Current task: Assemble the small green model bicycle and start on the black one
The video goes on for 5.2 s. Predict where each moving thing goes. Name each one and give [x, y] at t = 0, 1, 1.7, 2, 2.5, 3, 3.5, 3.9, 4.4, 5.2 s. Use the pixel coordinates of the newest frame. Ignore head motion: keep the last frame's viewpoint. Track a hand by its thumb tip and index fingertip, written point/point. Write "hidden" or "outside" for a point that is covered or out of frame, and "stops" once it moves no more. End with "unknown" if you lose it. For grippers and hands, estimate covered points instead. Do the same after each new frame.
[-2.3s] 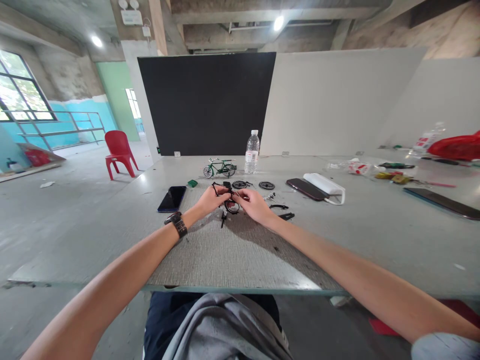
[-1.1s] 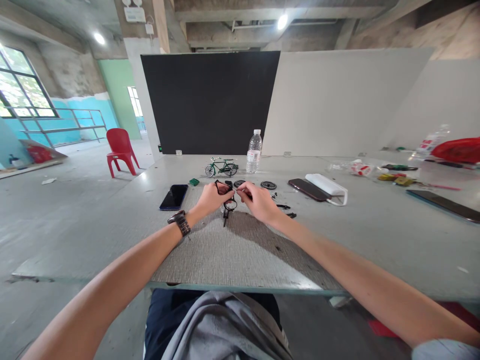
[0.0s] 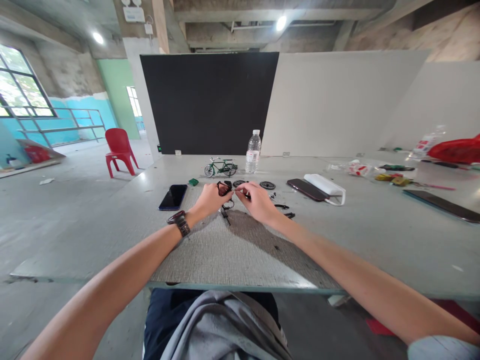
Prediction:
black model bicycle frame: [225, 193] [226, 192] [231, 192] [227, 190] [232, 203] [231, 205] [230, 204] [230, 204] [229, 204] [222, 193]
small black screwdriver: [243, 193] [242, 193] [241, 191] [243, 186] [247, 184] [243, 187] [242, 189] [243, 188] [242, 189] [245, 187]
left hand: [232, 191]/[224, 200] [229, 193]/[227, 198] [231, 195]/[231, 195] [231, 190]/[227, 198] [243, 199]/[241, 204] [243, 203]/[240, 206] [242, 204]/[239, 205] [241, 203]/[239, 205] [241, 202]/[237, 204] [227, 192]/[225, 197]
right hand: [237, 191]/[237, 195] [237, 191]/[239, 200] [233, 189]/[241, 197] [239, 187]/[242, 186] [242, 180]/[238, 174] [241, 182]/[236, 177] [240, 184]/[236, 182] [242, 183]/[239, 184] [241, 184]/[238, 184] [241, 187]/[238, 186]

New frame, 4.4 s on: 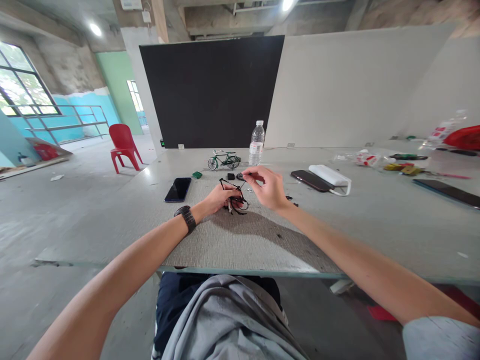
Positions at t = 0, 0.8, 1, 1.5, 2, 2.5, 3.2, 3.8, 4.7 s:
black model bicycle frame: [233, 195] [226, 185] stops
small black screwdriver: [246, 180] [249, 178] [246, 181] [243, 186] [241, 186] stops
left hand: [245, 193]/[241, 196] [231, 184]/[229, 189] [227, 180]/[227, 179] [225, 182]/[226, 181] [225, 184]/[226, 183] stops
right hand: [245, 175]/[242, 176] [245, 178]/[242, 178] [243, 183]/[240, 181] [240, 186]/[241, 186] [234, 185]/[238, 190] [235, 182]/[238, 195] [236, 180]/[237, 194] [236, 182]/[245, 190] [235, 180]/[239, 193]

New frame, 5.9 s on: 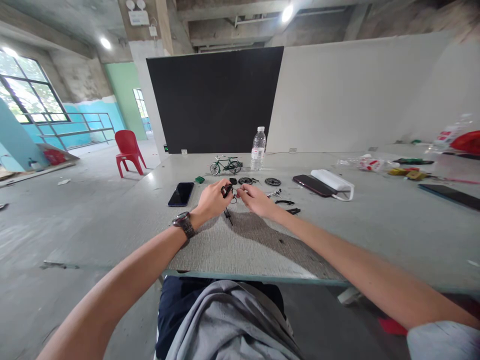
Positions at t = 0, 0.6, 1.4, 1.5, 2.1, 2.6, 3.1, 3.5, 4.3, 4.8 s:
left hand: [229, 192]/[231, 190] [229, 184]/[228, 188] [228, 183]/[226, 185] [229, 183]/[227, 185] [228, 179]/[233, 185] stops
right hand: [234, 187]/[242, 197] [236, 191]/[240, 195] [234, 195]/[235, 197] [239, 188]/[240, 191] [242, 185]/[244, 188] [240, 188]/[241, 190] [270, 179]/[270, 185] [276, 182]/[284, 186] [272, 189]/[275, 191] [270, 193]/[275, 192]

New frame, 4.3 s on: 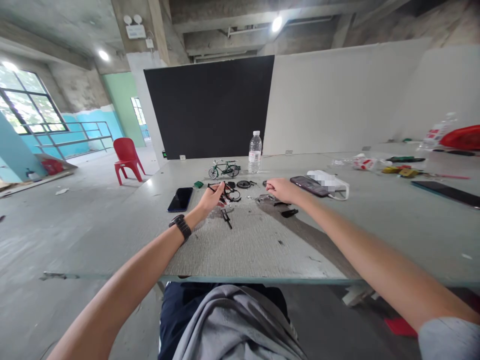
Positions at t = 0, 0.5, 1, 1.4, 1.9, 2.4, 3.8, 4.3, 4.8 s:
left hand: [225, 181]/[229, 192] [226, 181]/[230, 192] [226, 182]/[230, 193] [227, 182]/[230, 193] [228, 182]/[232, 192] [228, 182]/[232, 192] [236, 199]/[235, 201] stops
right hand: [270, 191]/[273, 193] [267, 195]/[272, 194] [269, 196]/[273, 193] [269, 193]/[273, 192] [249, 187]/[261, 188] [244, 193]/[255, 195] [238, 204]/[247, 205] stops

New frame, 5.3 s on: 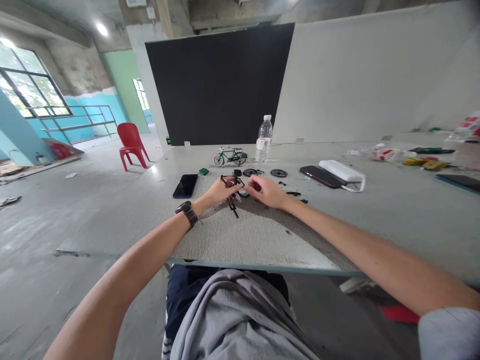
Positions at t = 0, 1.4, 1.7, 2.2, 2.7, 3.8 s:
black model bicycle frame: [234, 185] [234, 182] [234, 182] [233, 180] [231, 177] [225, 173]
small black screwdriver: hidden [257, 175] [255, 180] [264, 194] stops
left hand: [243, 185]/[242, 187] [244, 186]/[239, 184] [244, 186]/[237, 185] [241, 183]/[238, 182] [239, 179]/[237, 182] [233, 173]/[232, 177]
right hand: [243, 187]/[253, 190] [264, 172]/[257, 176] [261, 176]/[254, 174] [264, 189]/[257, 192] [262, 189]/[258, 186] [278, 176]/[272, 173]

